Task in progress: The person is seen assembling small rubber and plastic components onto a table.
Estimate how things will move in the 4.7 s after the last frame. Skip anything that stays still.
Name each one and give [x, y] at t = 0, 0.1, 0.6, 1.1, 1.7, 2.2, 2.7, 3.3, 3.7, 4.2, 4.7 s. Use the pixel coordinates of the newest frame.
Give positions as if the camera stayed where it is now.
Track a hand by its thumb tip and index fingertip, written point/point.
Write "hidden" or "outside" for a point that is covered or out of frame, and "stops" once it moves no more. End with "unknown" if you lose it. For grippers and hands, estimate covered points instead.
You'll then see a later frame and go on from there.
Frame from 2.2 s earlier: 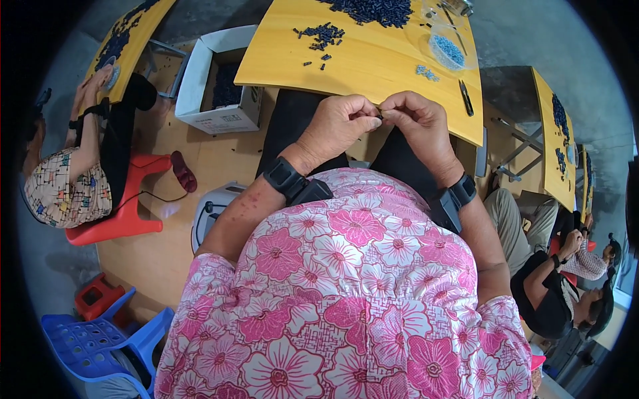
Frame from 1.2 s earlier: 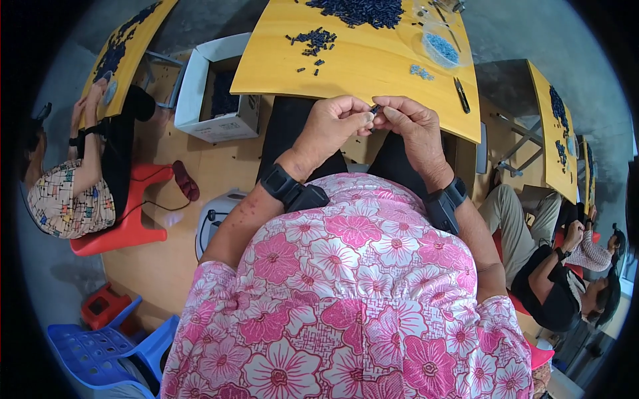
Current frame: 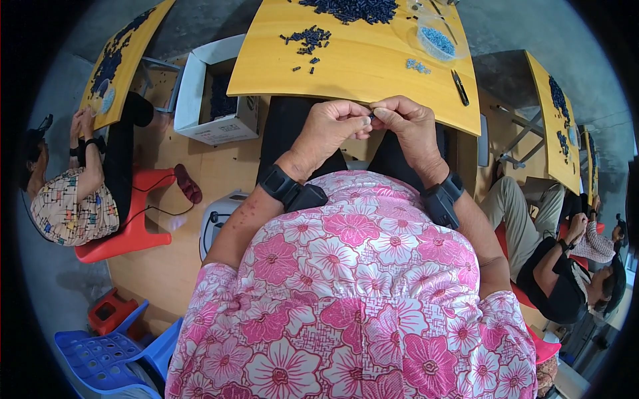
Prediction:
small dark blue plastic tube piece: [371, 116] [372, 115] [373, 113] [372, 106] [370, 106] [373, 113] [374, 115] [488, 109] hidden hidden hidden
left hand: [367, 119]/[370, 119] [367, 120]/[370, 119] [367, 118]/[370, 117] [364, 113]/[367, 108] [364, 113]/[367, 102] [386, 126]/[384, 104] [387, 125]/[383, 110] [365, 118]/[369, 96] [367, 136]/[375, 128] [376, 149]/[380, 150] [379, 143]/[385, 142]
right hand: [378, 112]/[374, 110] [378, 113]/[375, 111] [382, 112]/[373, 109] [382, 100]/[367, 118] [377, 105]/[362, 114] [380, 121]/[372, 111] [378, 123]/[372, 110] [494, 115]/[491, 106] [489, 142]/[493, 134] [410, 56]/[404, 47] [382, 28]/[368, 16]

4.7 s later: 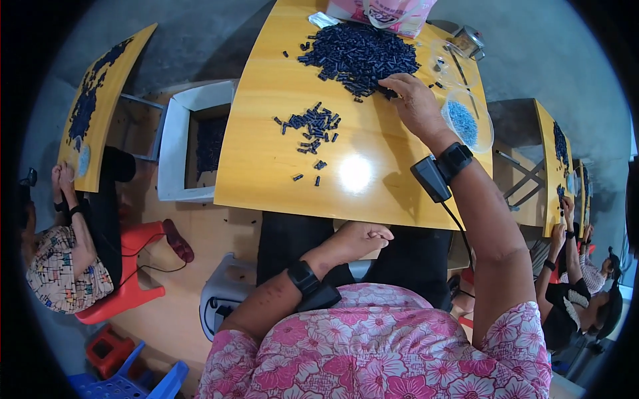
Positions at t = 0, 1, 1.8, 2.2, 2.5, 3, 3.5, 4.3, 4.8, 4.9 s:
small dark blue plastic tube piece: hidden hidden hidden hidden hidden [396, 115] [394, 137] [392, 173] stops
small dark blue plastic tube piece: hidden hidden hidden hidden hidden hidden hidden [399, 132] [395, 148] [395, 148]
right hand: [399, 99]/[383, 82] [409, 102]/[401, 91] [405, 121]/[401, 113] [394, 100]/[385, 93] [394, 103]/[387, 97] [410, 110]/[406, 107] [407, 131]/[405, 128] [406, 137]/[399, 125] [408, 126]/[404, 117] [408, 118]/[404, 107]

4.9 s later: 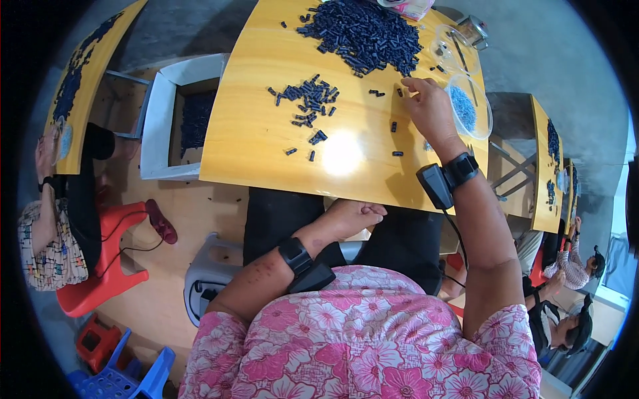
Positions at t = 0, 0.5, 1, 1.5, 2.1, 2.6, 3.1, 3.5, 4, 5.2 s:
small dark blue plastic tube piece: [399, 93] [356, 96] [345, 99] [345, 99] [345, 99] hidden hidden hidden hidden hidden
small dark blue plastic tube piece: hidden hidden hidden hidden hidden hidden hidden hidden [372, 83] [382, 116]
left hand: [379, 218]/[382, 210] [380, 219]/[382, 212] [380, 219]/[365, 217] [379, 219]/[379, 215] [381, 218]/[373, 219] [379, 220]/[382, 214] stops
right hand: [406, 98]/[403, 86] [357, 97]/[352, 94] [380, 81]/[374, 68] [379, 78]/[374, 71] [369, 87]/[365, 78] [369, 74]/[362, 67] [366, 82]/[363, 75] [377, 88]/[375, 84] [375, 85]/[370, 81] [386, 73]/[380, 63]

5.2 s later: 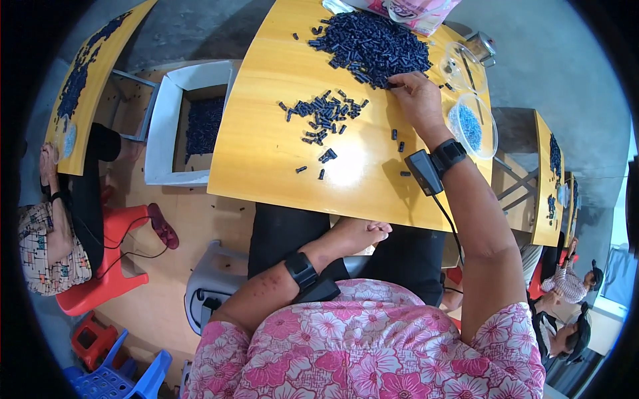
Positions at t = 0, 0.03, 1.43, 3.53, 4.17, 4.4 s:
right hand: [398, 90]/[392, 80] [396, 91]/[391, 81] [388, 85]/[379, 75] [396, 140]/[394, 134] [391, 107]/[388, 104] [393, 114]/[390, 109]

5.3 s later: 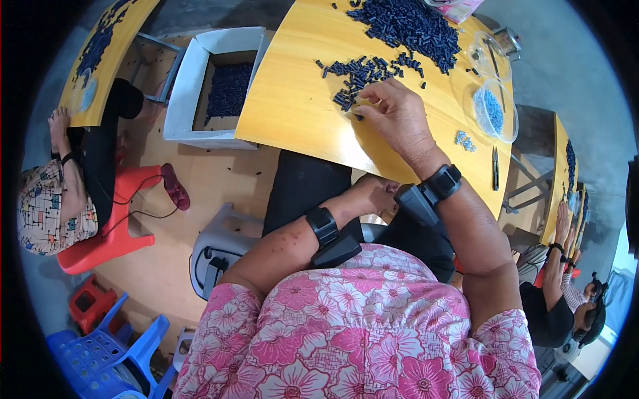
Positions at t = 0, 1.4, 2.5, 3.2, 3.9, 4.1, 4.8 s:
small dark blue plastic tube piece: hidden [412, 141] [413, 181] [406, 182] [403, 177] stops
left hand: [390, 210]/[401, 192] [382, 201]/[391, 196] [404, 185]/[408, 183] [402, 189]/[404, 184] [400, 183]/[400, 180] stops
right hand: [364, 111]/[365, 101] [408, 147]/[412, 132] [411, 187]/[410, 178] [434, 172]/[434, 168] [465, 160]/[468, 158] stops

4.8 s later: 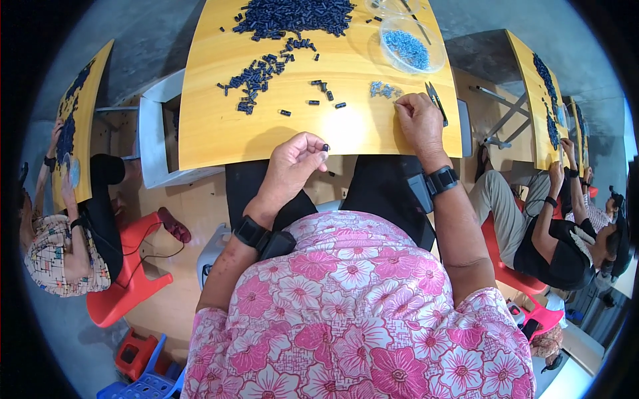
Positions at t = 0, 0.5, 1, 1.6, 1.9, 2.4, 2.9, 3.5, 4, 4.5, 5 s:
small dark blue plastic tube piece: [326, 148] [325, 148] [324, 146] [324, 146] [323, 145] [327, 143] [330, 145] [329, 150] [315, 139] stops
tiny light blue rubber ring: hidden hidden hidden [364, 107] [362, 110] [354, 116] [331, 141] [329, 148] [320, 142] [311, 136] [311, 135]
left hand: [324, 154]/[325, 151] [323, 153]/[323, 151] [323, 152]/[323, 150] [321, 152]/[323, 149] [323, 151]/[323, 149] [325, 149]/[327, 147] [327, 154]/[330, 150] [326, 157]/[330, 152] [317, 148]/[319, 141] [310, 146]/[309, 141] [311, 145]/[309, 141]
right hand: [400, 106]/[403, 105] [397, 110]/[401, 110] [394, 111]/[389, 103] [374, 109]/[369, 103] [370, 111]/[367, 107] [358, 127]/[356, 118] [342, 141]/[334, 133] [340, 153]/[331, 143] [326, 136]/[321, 132] [323, 68]/[317, 59] [327, 67]/[328, 57]

